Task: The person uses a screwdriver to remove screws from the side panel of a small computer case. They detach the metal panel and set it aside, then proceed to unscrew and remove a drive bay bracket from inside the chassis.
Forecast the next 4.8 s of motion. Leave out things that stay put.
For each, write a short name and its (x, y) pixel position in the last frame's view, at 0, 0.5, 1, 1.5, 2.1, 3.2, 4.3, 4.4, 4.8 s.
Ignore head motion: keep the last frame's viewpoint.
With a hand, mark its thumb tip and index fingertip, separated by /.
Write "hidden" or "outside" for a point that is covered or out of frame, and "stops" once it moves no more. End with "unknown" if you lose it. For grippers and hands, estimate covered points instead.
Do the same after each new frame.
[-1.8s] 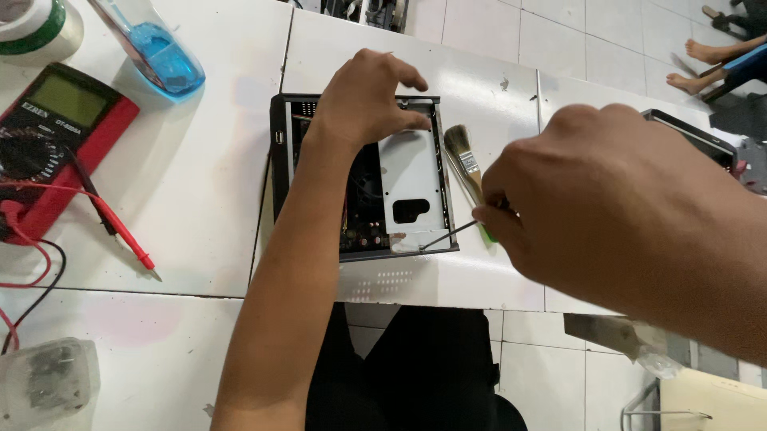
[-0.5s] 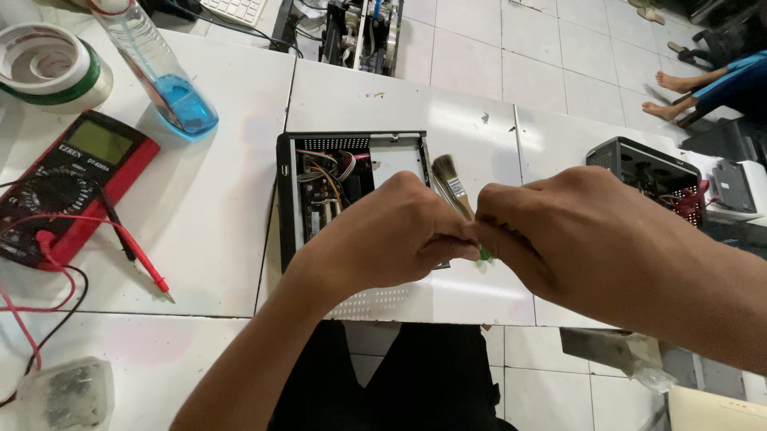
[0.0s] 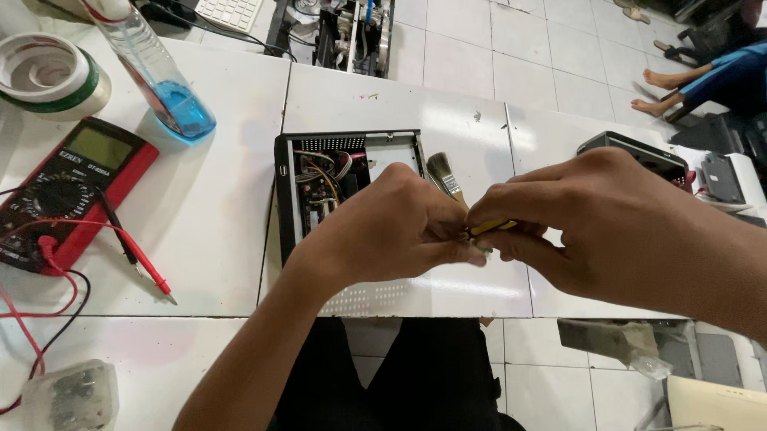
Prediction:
yellow and black screwdriver: (477, 229) (478, 229) (468, 230) (479, 232) (481, 227) (476, 216) (492, 205) (493, 204) (544, 180)
left hand: (482, 267)/(477, 248) (470, 258)/(470, 255) (472, 255)/(481, 247) (474, 257)/(464, 246) (463, 244)/(467, 246) (472, 243)/(458, 243) (480, 247)/(477, 227) (481, 247)/(478, 227) (454, 252)/(464, 204)
right hand: (484, 247)/(471, 233) (477, 251)/(445, 211) (477, 250)/(462, 223) (500, 253)/(467, 253) (489, 264)/(457, 206) (485, 244)/(448, 173) (491, 221)/(484, 199) (494, 218)/(487, 198) (548, 180)/(556, 160)

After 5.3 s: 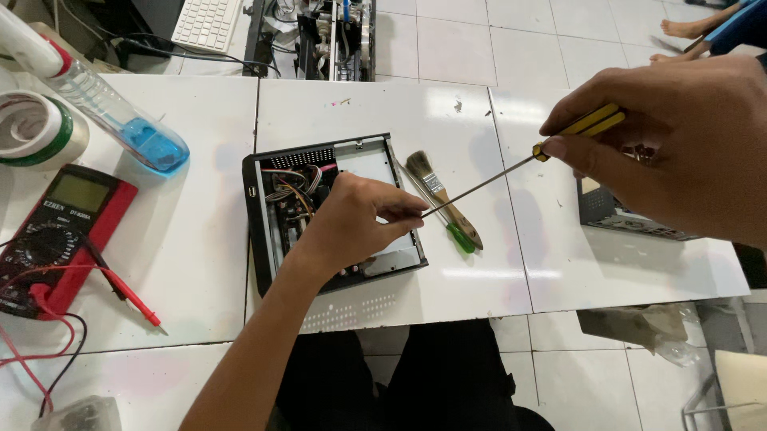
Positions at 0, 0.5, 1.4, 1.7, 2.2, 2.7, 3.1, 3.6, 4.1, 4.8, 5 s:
yellow and black screwdriver: (537, 153) (627, 99) (475, 96) (443, 64) (422, 57) (413, 62) (397, 72) (361, 74) (388, 52) (392, 64) (376, 65)
tiny metal screw: (422, 217) hidden hidden (451, 183) stops
left hand: (420, 223)/(425, 207) (437, 178)/(458, 179) (335, 151)/(344, 139) (332, 151)/(342, 138) (338, 152)/(348, 136) (342, 152)/(348, 137) (342, 148)/(352, 136) (358, 121)/(381, 118) (359, 93)/(370, 80) (381, 115)/(381, 102) (376, 117)/(373, 101)
right hand: (546, 136)/(553, 127) (640, 83)/(649, 82) (486, 71)/(497, 85) (456, 25)/(447, 38) (437, 27)/(436, 39) (422, 36)/(424, 44) (406, 52)/(401, 53) (351, 53)/(359, 59) (383, 35)/(397, 36) (386, 49)/(408, 57) (365, 48)/(377, 59)

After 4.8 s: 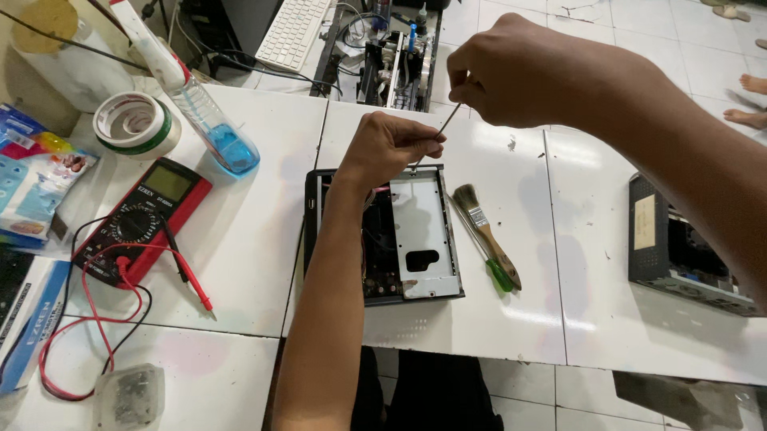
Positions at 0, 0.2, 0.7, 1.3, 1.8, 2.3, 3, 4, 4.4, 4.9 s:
yellow and black screwdriver: (459, 104) (444, 104) (466, 116) (443, 133) (436, 141) (443, 134) (432, 134) (453, 129) (446, 121) (459, 104)
right hand: (457, 92)/(476, 101) (438, 90)/(446, 100) (464, 105)/(508, 112) (445, 125)/(486, 107) (483, 95)/(498, 126) (464, 90)/(489, 114) (450, 104)/(482, 114) (478, 116)/(494, 100) (444, 103)/(474, 114) (440, 70)/(474, 97)

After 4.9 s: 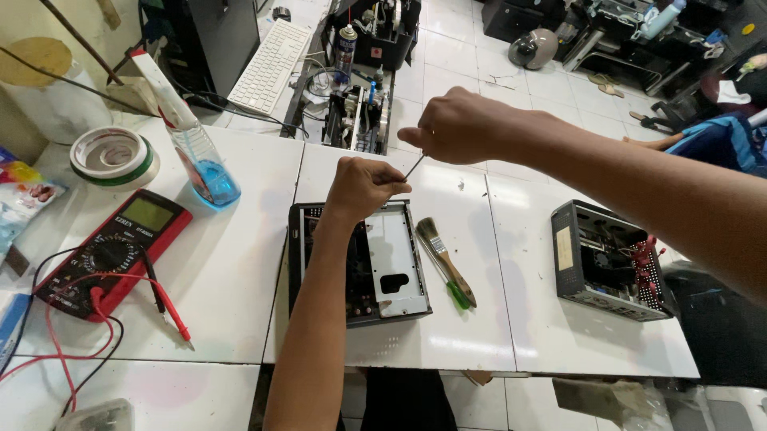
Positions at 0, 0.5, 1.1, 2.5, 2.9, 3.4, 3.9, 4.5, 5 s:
yellow and black screwdriver: (422, 157) (403, 176) (402, 162) (426, 163) (427, 165) (472, 153) (572, 145) (570, 149) (551, 151)
tiny metal screw: hidden hidden hidden hidden hidden (407, 190) (432, 213) (457, 237) (457, 237)
left hand: (408, 186)/(407, 178) (407, 192)/(413, 182) (401, 184)/(401, 175) (405, 186)/(409, 177) (407, 184)/(413, 173) (408, 199)/(411, 184) (434, 219)/(443, 209) (457, 231)/(460, 216) (384, 249)/(350, 209)
right hand: (409, 131)/(434, 152) (412, 175)/(406, 177) (403, 154)/(399, 147) (428, 154)/(427, 139) (431, 151)/(431, 134) (481, 133)/(482, 125) (593, 123)/(597, 122) (579, 130)/(588, 129) (558, 127)/(564, 125)

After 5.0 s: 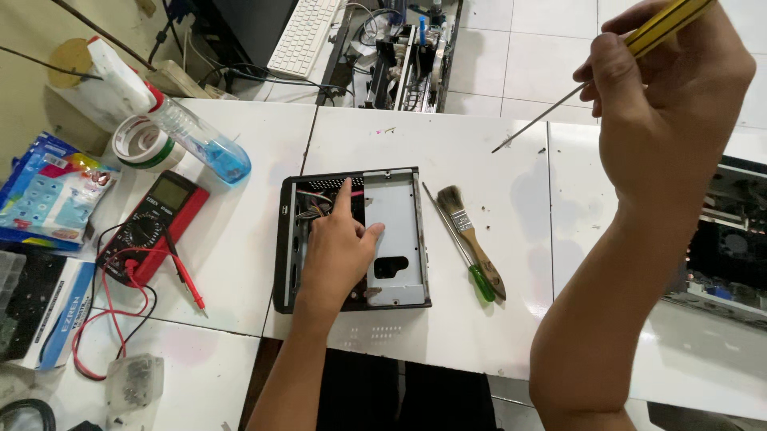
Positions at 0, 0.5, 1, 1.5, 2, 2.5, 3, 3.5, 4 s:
yellow and black screwdriver: (590, 81) (555, 86) (540, 94) (485, 97) (550, 126) (521, 152) (533, 151) (511, 192) (509, 198)
gray metal drive bracket: (393, 239) (394, 239) (330, 236) (385, 135) (528, 151) (506, 175) (512, 173) (501, 161) (504, 161)
left hand: (379, 226)/(344, 179) (369, 226)/(356, 190) (314, 211)/(317, 167) (366, 153)/(310, 83) (327, 164)/(331, 139) (301, 182)/(308, 163) (299, 179)/(310, 170) stops
right hand: (605, 37)/(613, 31) (560, 46)/(569, 41) (539, 52)/(552, 50) (457, 106)/(449, 103) (534, 143)/(551, 161) (516, 168)/(515, 164) (514, 173)/(527, 154) (500, 207)/(498, 195) (493, 213)/(495, 202)

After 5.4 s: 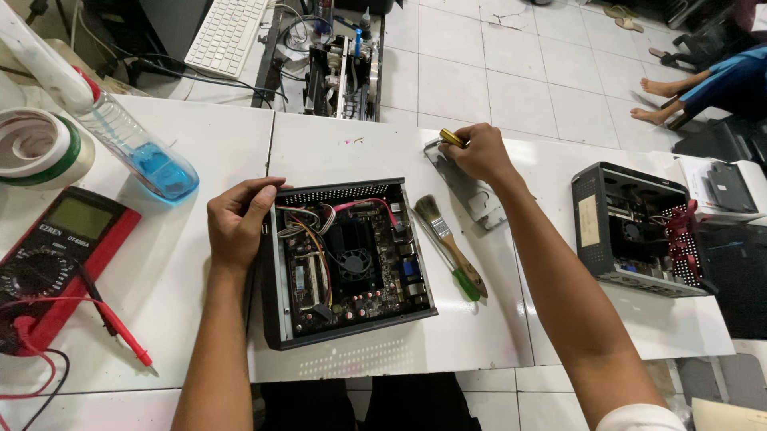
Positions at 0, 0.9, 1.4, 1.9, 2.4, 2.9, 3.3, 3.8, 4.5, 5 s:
yellow and black screwdriver: (457, 140) (484, 222) (521, 219) (519, 224) (586, 210) (474, 155) (492, 127) (369, 223) (369, 230) (378, 229)
small black computer case: (345, 262) (343, 262) (354, 253) (354, 253) (349, 260) (345, 259) (345, 259) (343, 260) (342, 262) (330, 239)
left hand: (274, 187)/(284, 181) (272, 184)/(283, 179) (405, 250)/(397, 203) (476, 277)/(478, 243) (302, 191)/(299, 162) (278, 198)/(281, 178) (272, 200)/(280, 181) (280, 213)/(287, 180) (289, 212)/(290, 176) (260, 197)/(254, 162)
right hand: (446, 148)/(448, 144) (470, 233)/(463, 228) (510, 221)/(505, 214) (507, 224)/(500, 211) (569, 184)/(550, 193) (475, 130)/(459, 142) (509, 103)/(490, 113) (359, 221)/(357, 227) (364, 228)/(359, 236) (375, 228)/(370, 231)

